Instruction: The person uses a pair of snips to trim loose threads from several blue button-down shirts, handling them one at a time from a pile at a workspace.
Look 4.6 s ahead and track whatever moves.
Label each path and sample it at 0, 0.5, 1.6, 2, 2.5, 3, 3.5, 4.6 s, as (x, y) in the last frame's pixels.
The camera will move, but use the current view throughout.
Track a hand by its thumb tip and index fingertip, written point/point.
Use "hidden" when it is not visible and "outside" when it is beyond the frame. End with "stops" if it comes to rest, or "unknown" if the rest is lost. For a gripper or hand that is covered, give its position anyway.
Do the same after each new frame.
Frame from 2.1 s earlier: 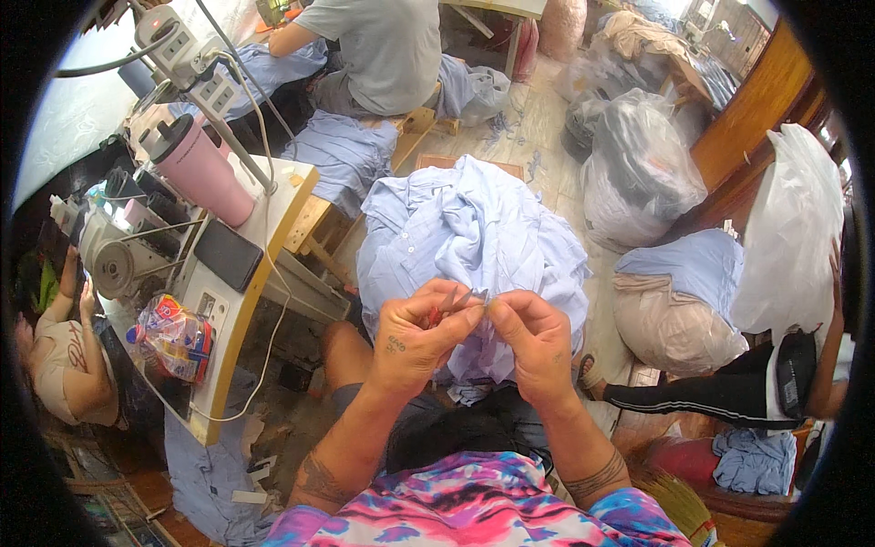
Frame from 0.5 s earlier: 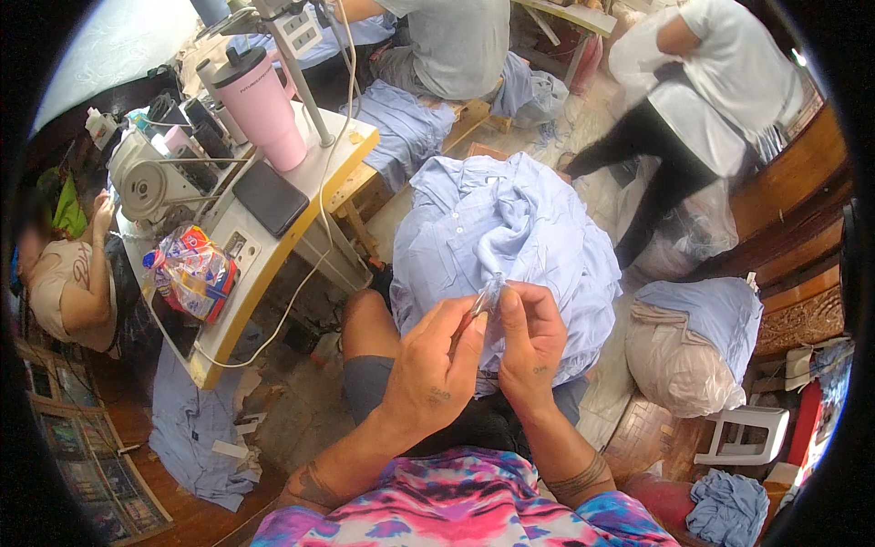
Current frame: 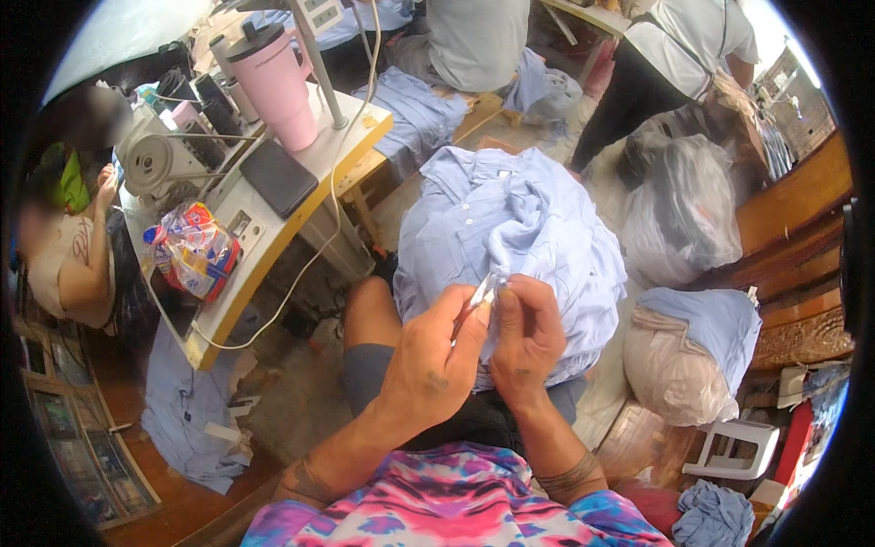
red-handled thread snips: (479, 297) (475, 271) (235, 224) (242, 217) (244, 224) (246, 231) stops
light blue button-down shirt with white hang tag: (517, 253) (522, 258) (520, 278) (523, 281) (531, 288) (543, 298) (548, 271) (530, 255)
left hand: (482, 313)/(483, 309) (474, 274)/(474, 284) (266, 233)/(250, 227) (261, 230)/(251, 226) (255, 242)/(247, 210) (406, 313)/(384, 288) (506, 205)/(503, 182) (524, 286)/(539, 257)
right hand: (501, 296)/(506, 291) (506, 288)/(511, 281) (599, 214)/(599, 215) (563, 330)/(575, 332) (532, 334)/(540, 335) (558, 248)/(558, 260) (622, 215)/(618, 225) (538, 326)/(556, 312)

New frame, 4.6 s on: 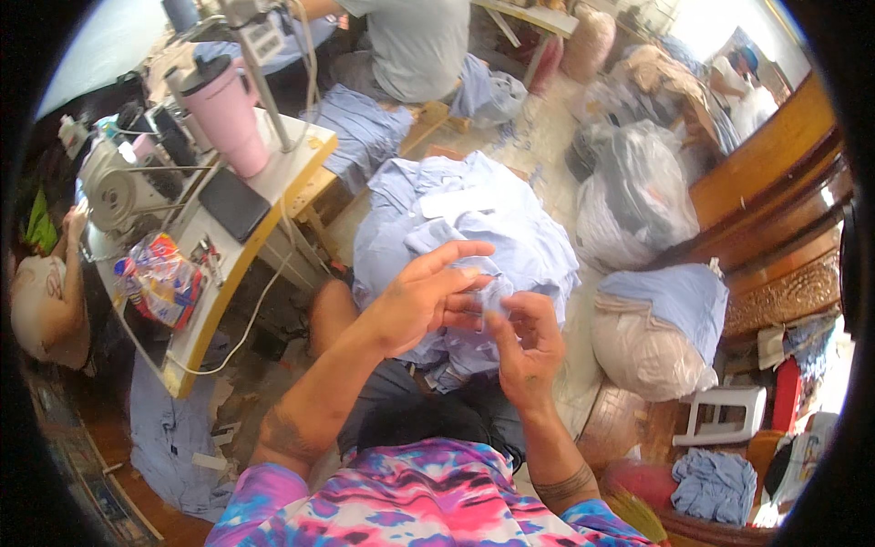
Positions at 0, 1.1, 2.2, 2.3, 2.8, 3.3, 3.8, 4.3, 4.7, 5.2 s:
light blue button-down shirt with white hang tag: (476, 253) (479, 263) (469, 270) (468, 271) (465, 270) stops
left hand: (469, 281)/(483, 253) (481, 330)/(488, 315) (458, 333)/(462, 329) (456, 333)/(461, 329) (454, 332)/(458, 329) (447, 328)/(453, 330) (445, 326)/(448, 324) (451, 329)/(451, 332) (446, 320)/(453, 323) (455, 328)/(456, 329)
right hand: (489, 318)/(505, 303) (501, 331)/(495, 322) (479, 340)/(478, 329) (478, 340)/(477, 329) (469, 342)/(471, 327) (472, 333)/(469, 328) (464, 332)/(465, 327) (468, 329)/(464, 327) (475, 319)/(463, 322) (466, 328)/(462, 337)

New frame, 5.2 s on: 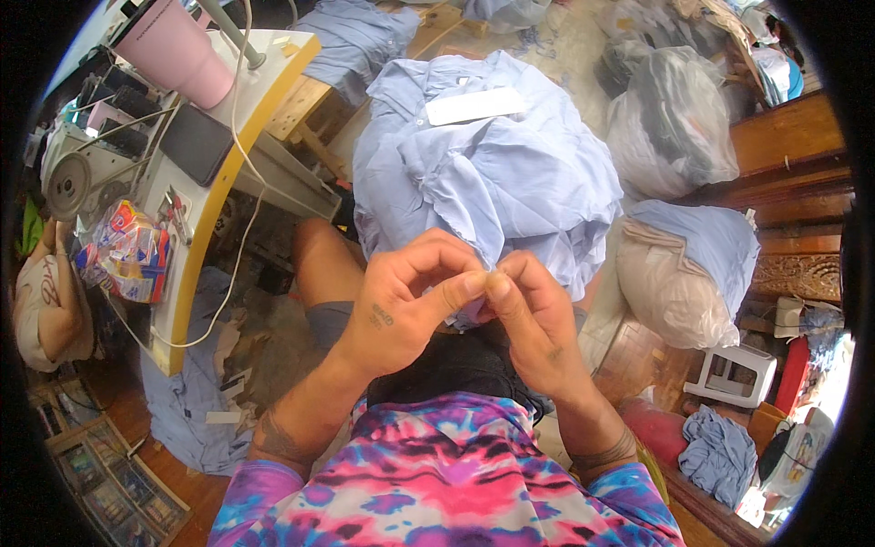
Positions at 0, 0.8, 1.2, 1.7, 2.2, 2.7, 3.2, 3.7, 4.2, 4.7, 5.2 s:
left hand: (477, 284)/(477, 283) (459, 291)/(455, 295) (473, 305)/(460, 309) (436, 270)/(433, 295) (446, 280)/(446, 303) (466, 302)/(456, 304) (435, 290)/(438, 313) (452, 290)/(446, 296) (441, 277)/(438, 278) (435, 261)/(434, 262) (416, 247)/(424, 221)
right hand: (492, 284)/(486, 293) (491, 274)/(480, 303) (485, 287)/(476, 307) (556, 248)/(555, 270) (493, 270)/(487, 281) (479, 271)/(489, 280) (484, 268)/(482, 289) (467, 312)/(494, 270) (459, 311)/(482, 274) (476, 289)/(467, 279) (469, 265)/(460, 263)

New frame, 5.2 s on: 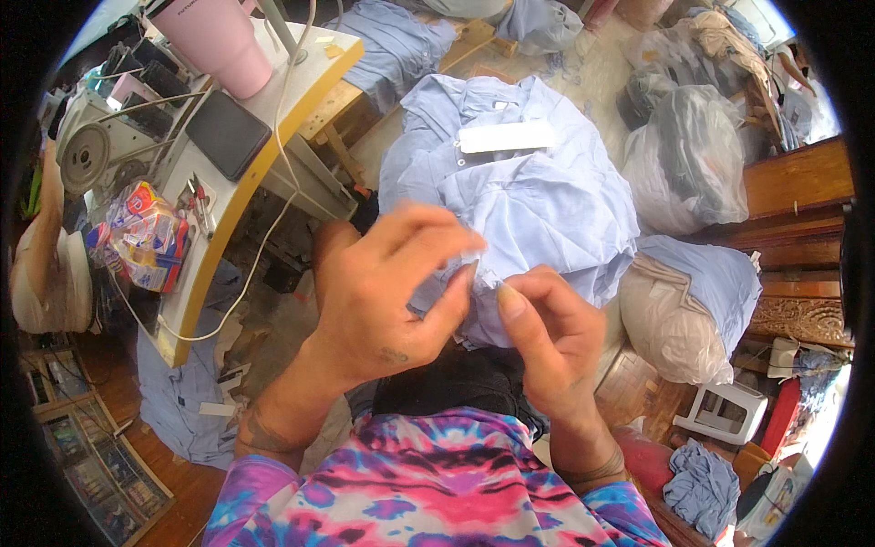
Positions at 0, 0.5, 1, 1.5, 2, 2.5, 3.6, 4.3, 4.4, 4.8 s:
red-handled thread snips: (198, 202) (198, 202) (198, 202) (190, 194) (198, 217) (393, 324) (438, 304) (422, 310) (420, 310) (347, 260)
light blue button-down shirt with white hang tag: (522, 226) (521, 233) (502, 228) (511, 226) (505, 239) (516, 229) stops
left hand: (457, 276)/(470, 253) (461, 257)/(466, 245) (285, 267)/(285, 257) (216, 216)/(203, 214) (213, 249)/(200, 226) (405, 371)/(400, 298) (427, 326)/(439, 292) (429, 326)/(433, 296) (427, 326)/(431, 293) (326, 261)/(372, 243)
right hand: (506, 297)/(496, 294) (528, 290)/(506, 287) (585, 252)/(557, 226) (555, 265)/(543, 254) (486, 272)/(496, 265) (479, 285)/(493, 288) (465, 315)/(475, 303) (451, 309)/(462, 299) (446, 313)/(456, 302) (454, 318)/(464, 310)

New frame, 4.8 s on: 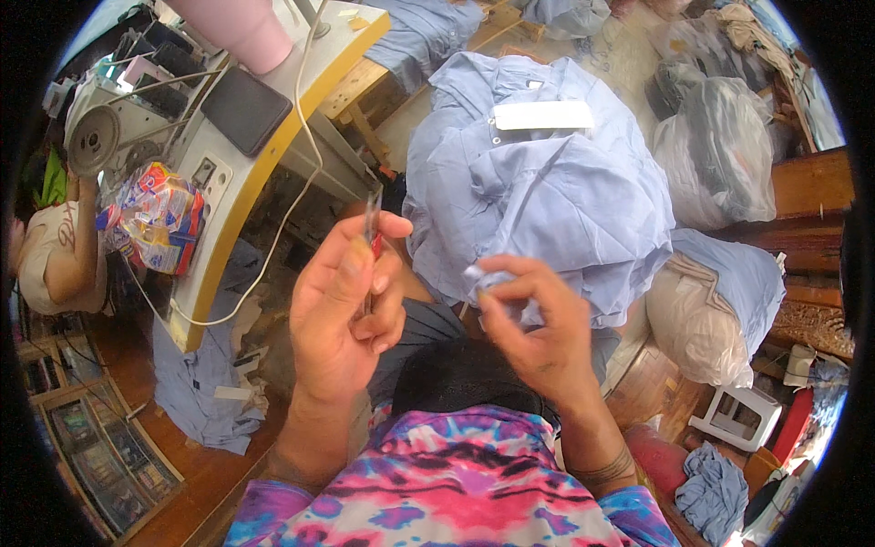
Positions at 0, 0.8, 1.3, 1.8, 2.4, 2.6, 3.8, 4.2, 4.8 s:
red-handled thread snips: (372, 241) (432, 272) (428, 248) (476, 287) (470, 288) (463, 284) (430, 243) (444, 256) (465, 276)
left hand: (349, 241)/(400, 222) (482, 277)/(492, 285) (482, 264)/(484, 276) (460, 309)/(473, 290) (458, 302)/(469, 295) (450, 299)/(465, 291) (467, 245)/(478, 250) (433, 282)/(460, 276) (462, 296)/(466, 290)
right hand: (487, 307)/(498, 298) (520, 297)/(520, 288) (527, 295)/(519, 286) (511, 288)/(511, 269) (495, 289)/(501, 271) (493, 283)/(499, 266) (520, 274)/(511, 264) (522, 264)/(517, 250) (494, 275)/(494, 259)

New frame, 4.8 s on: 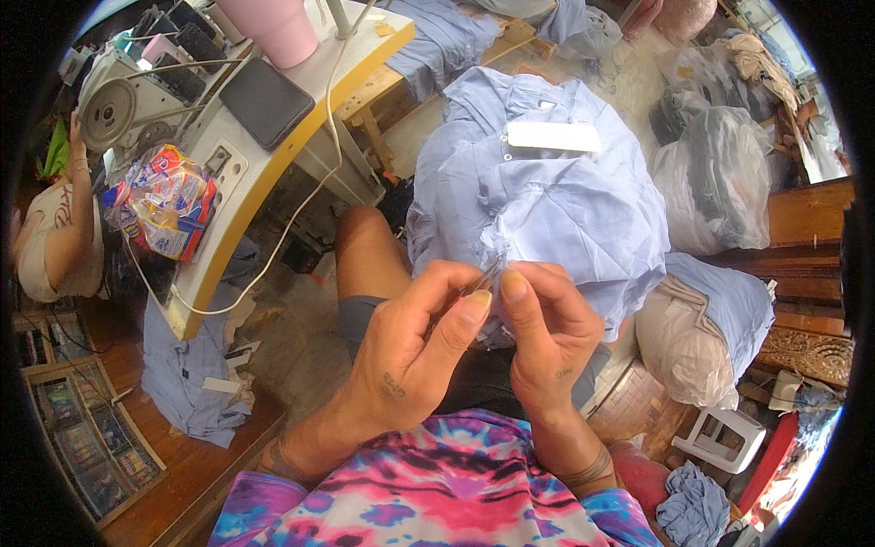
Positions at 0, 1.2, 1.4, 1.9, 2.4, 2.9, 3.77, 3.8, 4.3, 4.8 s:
red-handled thread snips: (481, 283) (407, 267) (414, 261) (429, 249) (443, 238) (441, 259) (436, 275) (439, 273) (441, 283) (457, 286)
left hand: (476, 301)/(477, 297) (389, 242)/(433, 261) (438, 251)/(468, 263) (465, 262)/(476, 257) (475, 231)/(480, 238) (470, 266)/(475, 263) (479, 287)/(476, 265) (482, 289)/(478, 267) (491, 298)/(493, 287) (505, 305)/(496, 296)
right hand: (505, 285)/(506, 269) (510, 265)/(508, 261) (518, 259)/(513, 253) (509, 265)/(512, 253) (507, 293)/(515, 286) (498, 303)/(514, 288) (517, 272)/(508, 274) (518, 273)/(509, 274) (523, 304)/(524, 284) (531, 295)/(541, 284)

